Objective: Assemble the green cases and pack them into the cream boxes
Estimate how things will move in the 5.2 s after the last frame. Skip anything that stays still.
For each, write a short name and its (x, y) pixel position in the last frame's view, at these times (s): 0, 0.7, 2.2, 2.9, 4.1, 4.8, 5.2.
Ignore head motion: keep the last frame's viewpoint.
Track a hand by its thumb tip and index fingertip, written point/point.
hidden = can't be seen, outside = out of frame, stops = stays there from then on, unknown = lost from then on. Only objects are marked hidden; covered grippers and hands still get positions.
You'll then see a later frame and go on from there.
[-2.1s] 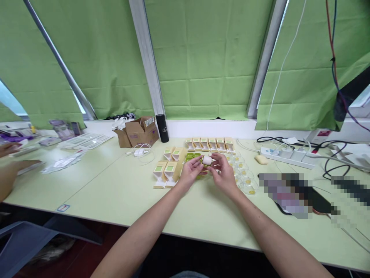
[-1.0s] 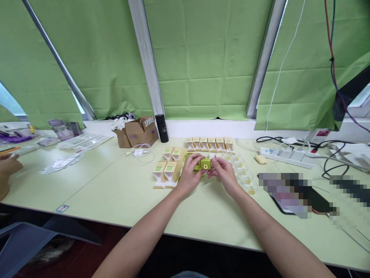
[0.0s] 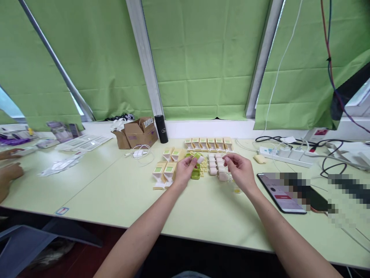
clear plastic case with yellow label: (236, 188) (235, 187) (210, 160) (210, 162) (205, 164) stops
right hand: (224, 157)/(222, 160) (241, 188)/(237, 191) (215, 157)/(213, 153) (214, 158)/(214, 156) (206, 166)/(207, 157) stops

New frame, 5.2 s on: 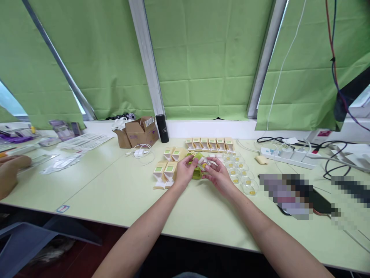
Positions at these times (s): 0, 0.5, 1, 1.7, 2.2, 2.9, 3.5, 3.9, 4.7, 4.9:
green lid with white insert: (199, 158) (200, 159) (200, 161) (202, 161) (206, 158) (207, 158) (210, 158) (209, 158) (203, 162) (203, 162)
left hand: (199, 158)/(198, 156) (200, 159)/(199, 157) (201, 161)/(200, 158) (203, 163)/(201, 157) (205, 165)/(203, 154) (206, 167)/(201, 154) (202, 164)/(201, 157) (198, 159)/(200, 161) (204, 170)/(202, 154) (203, 170)/(203, 156)
right hand: (205, 166)/(207, 160) (205, 166)/(207, 160) (204, 168)/(207, 161) (203, 169)/(206, 158) (207, 164)/(209, 155) (212, 160)/(210, 155) (216, 159)/(212, 158) (214, 159)/(214, 155) (204, 169)/(212, 153) (204, 169)/(213, 153)

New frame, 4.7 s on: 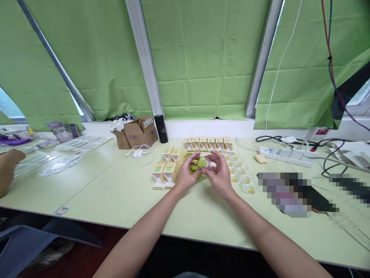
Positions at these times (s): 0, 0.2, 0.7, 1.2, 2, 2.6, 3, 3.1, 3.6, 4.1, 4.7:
green lid with white insert: (202, 162) (202, 162) (202, 162) (210, 176) (209, 180) stops
clear plastic case with yellow label: (206, 163) (205, 163) (204, 165) (210, 181) (209, 185) stops
cream box with green label: (188, 143) (188, 143) (188, 143) (188, 143) (188, 143) (188, 143) (188, 143) (188, 143) (188, 139) (196, 128) (220, 145)
left hand: (202, 170)/(201, 154) (202, 170)/(201, 156) (205, 169)/(201, 159) (211, 185)/(210, 172) (209, 191)/(209, 178) (192, 159)/(196, 155) (190, 155)/(192, 153) (191, 156)/(193, 154) (190, 149)/(191, 146) (198, 159)/(204, 144) (199, 180)/(206, 172)
right hand: (202, 169)/(211, 153) (202, 169)/(211, 153) (216, 161)/(219, 152) (221, 158)/(223, 152) (219, 158)/(221, 152) (219, 158)/(220, 153) (218, 159)/(217, 156) (218, 159)/(216, 157) (217, 158)/(215, 159) (218, 155)/(217, 153) (217, 156)/(223, 146)

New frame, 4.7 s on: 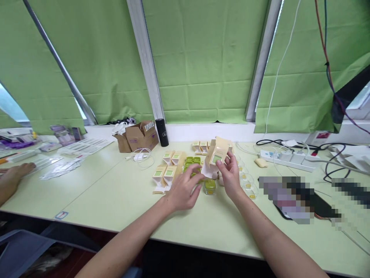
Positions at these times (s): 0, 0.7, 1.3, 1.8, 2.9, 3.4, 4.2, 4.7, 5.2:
cream box with green label: (218, 153) (212, 168) (205, 174) (190, 166) (201, 159) stops
left hand: (200, 185)/(206, 177) (199, 169)/(203, 159) (197, 173)/(198, 172) (200, 171)/(193, 157) (196, 163)/(192, 157) (201, 170)/(199, 157) stops
right hand: (217, 160)/(223, 150) (211, 171)/(216, 155) (217, 167)/(217, 155) (216, 167)/(216, 156) (209, 169)/(205, 161) (211, 168)/(208, 159) (209, 169)/(206, 159) stops

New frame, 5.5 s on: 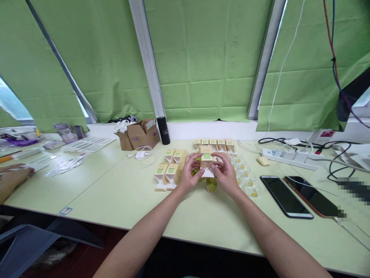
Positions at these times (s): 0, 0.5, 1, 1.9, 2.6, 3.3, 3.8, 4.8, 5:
left hand: (205, 169)/(203, 156) (210, 177)/(204, 153) (204, 168)/(200, 155) (202, 165)/(198, 156) (202, 165)/(198, 157) (205, 166)/(198, 157) (205, 166)/(198, 157) (202, 164)/(198, 156) (200, 163)/(200, 156)

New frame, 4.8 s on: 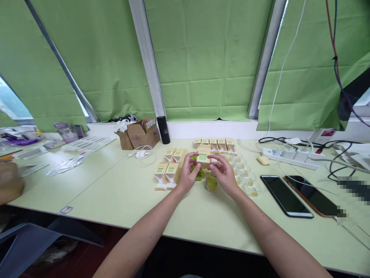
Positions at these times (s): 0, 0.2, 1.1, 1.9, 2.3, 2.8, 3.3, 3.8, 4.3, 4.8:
green lid with white insert: (212, 181) (212, 181) (212, 181) (214, 170) (219, 158) (219, 157) (220, 156) (218, 156) (212, 161) (213, 164)
clear plastic case with yellow label: (212, 187) (212, 187) (212, 187) (214, 175) (219, 162) (218, 162) (217, 160) (214, 158) (210, 165) (212, 168)
cream box with green label: (203, 156) (203, 152) (199, 155) (200, 172) (208, 185) (209, 184) stops
left hand: (202, 164)/(198, 156) (200, 163)/(200, 155) (198, 159)/(194, 155) (199, 178)/(196, 165) (204, 189)/(204, 178) (204, 185)/(206, 184) (205, 168)/(207, 170) (204, 168)/(204, 165) (201, 172)/(202, 163) (199, 175)/(202, 164)
right hand: (209, 164)/(208, 158) (208, 165)/(207, 158) (213, 168)/(207, 170) (216, 176)/(214, 169) (219, 161)/(220, 155) (218, 161)/(220, 154) (218, 160)/(220, 153) (217, 162)/(219, 154) (211, 166)/(212, 159) (213, 167)/(213, 163)

